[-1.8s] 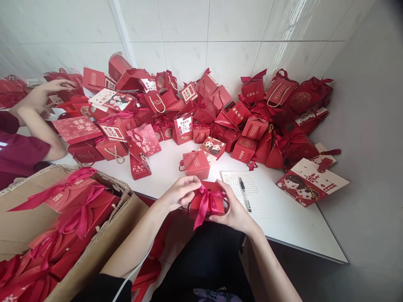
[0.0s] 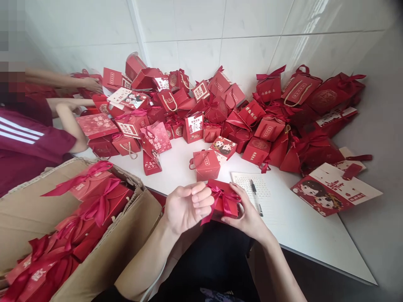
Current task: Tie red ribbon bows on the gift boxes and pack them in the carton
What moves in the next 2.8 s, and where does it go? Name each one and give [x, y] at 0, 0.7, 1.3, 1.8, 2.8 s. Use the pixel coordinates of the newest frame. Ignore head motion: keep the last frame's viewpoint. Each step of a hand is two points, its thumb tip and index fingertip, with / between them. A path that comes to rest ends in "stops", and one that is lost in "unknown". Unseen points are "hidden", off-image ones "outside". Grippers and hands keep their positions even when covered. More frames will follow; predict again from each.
left hand: [195, 190]/[187, 196] [191, 216]/[187, 210] [189, 211]/[187, 212] [209, 181]/[199, 193] [201, 190]/[199, 178]
right hand: [223, 215]/[229, 185] [223, 215]/[229, 186] [223, 216]/[229, 186] [222, 216]/[233, 185] [228, 227]/[259, 189]

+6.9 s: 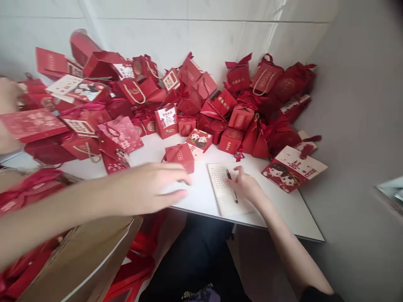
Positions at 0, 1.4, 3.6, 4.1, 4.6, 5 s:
black and clear pen: [232, 185] [245, 156] [234, 192] stops
red gift box with ribbon and rope handles: hidden hidden hidden [153, 181] [153, 181] [163, 177]
left hand: [201, 201]/[202, 201] [259, 222]/[261, 209] unknown
right hand: [231, 178]/[233, 173] [241, 174]/[247, 182] unknown

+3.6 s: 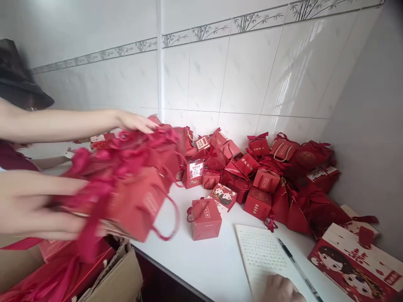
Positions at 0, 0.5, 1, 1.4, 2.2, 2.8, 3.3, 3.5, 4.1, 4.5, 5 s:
red gift box with ribbon and rope handles: hidden [196, 238] [196, 238] [195, 234] [203, 262] [202, 265] [203, 265] [203, 264] [203, 264] [212, 266] [213, 280]

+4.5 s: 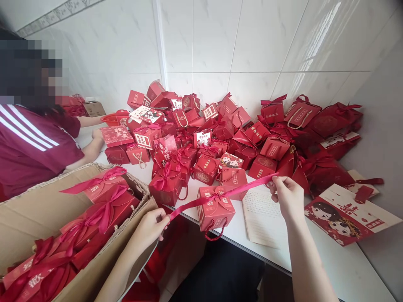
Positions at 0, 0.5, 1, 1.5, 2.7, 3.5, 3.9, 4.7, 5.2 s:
red gift box with ribbon and rope handles: [215, 210] [216, 213] [219, 215] [217, 214] [217, 215] [218, 215] [217, 215] [217, 214] [219, 217]
left hand: [173, 217]/[164, 226] [179, 163]/[180, 168] [218, 137]/[228, 136] [203, 160]/[205, 156] [210, 196]/[211, 200] [211, 194]/[212, 199] [209, 197]/[210, 200] [211, 197]/[211, 200] [214, 200]/[215, 201]
right hand: [272, 177]/[274, 183] [271, 161]/[272, 170] [233, 140]/[231, 149] [268, 161]/[268, 161] [222, 201]/[220, 201] [221, 200]/[220, 200] [222, 200]/[221, 200] [218, 197]/[222, 201] [217, 205]/[224, 205]

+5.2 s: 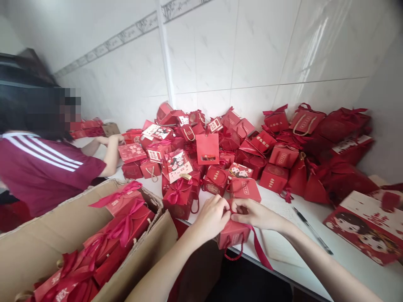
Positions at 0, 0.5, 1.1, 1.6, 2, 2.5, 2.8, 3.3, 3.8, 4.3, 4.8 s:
red gift box with ribbon and rope handles: [233, 229] [231, 226] [229, 221] [226, 219] [221, 219] [222, 219] stops
left hand: [226, 211]/[227, 212] [225, 206]/[224, 209] [219, 201]/[219, 202] [208, 192]/[212, 190] [199, 181]/[200, 183] [201, 190]/[201, 204] [200, 177]/[201, 184] [222, 165]/[217, 167] [226, 169]/[228, 166] [229, 160]/[225, 175] [228, 157]/[228, 167]
right hand: [231, 216]/[237, 215] [232, 206]/[236, 209] [232, 210]/[235, 205] [236, 210]/[247, 216] [261, 195]/[263, 199] [308, 192]/[308, 192] [289, 179]/[287, 182] [239, 158]/[237, 161] [226, 161]/[225, 164] [224, 160]/[225, 155] [232, 168]/[236, 170]

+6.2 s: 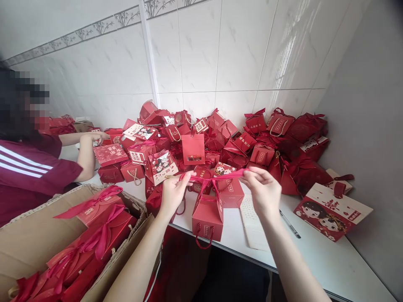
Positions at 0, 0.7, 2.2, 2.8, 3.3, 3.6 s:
left hand: [191, 175]/[195, 175] [194, 204]/[200, 194] [197, 204]/[198, 216] [193, 209]/[190, 219] [199, 201]/[195, 209] [201, 210]/[202, 209]
right hand: [244, 173]/[247, 170] [230, 203]/[231, 208] [224, 202]/[222, 216] [226, 215]/[233, 222] [214, 203]/[213, 207] [209, 203]/[205, 204]

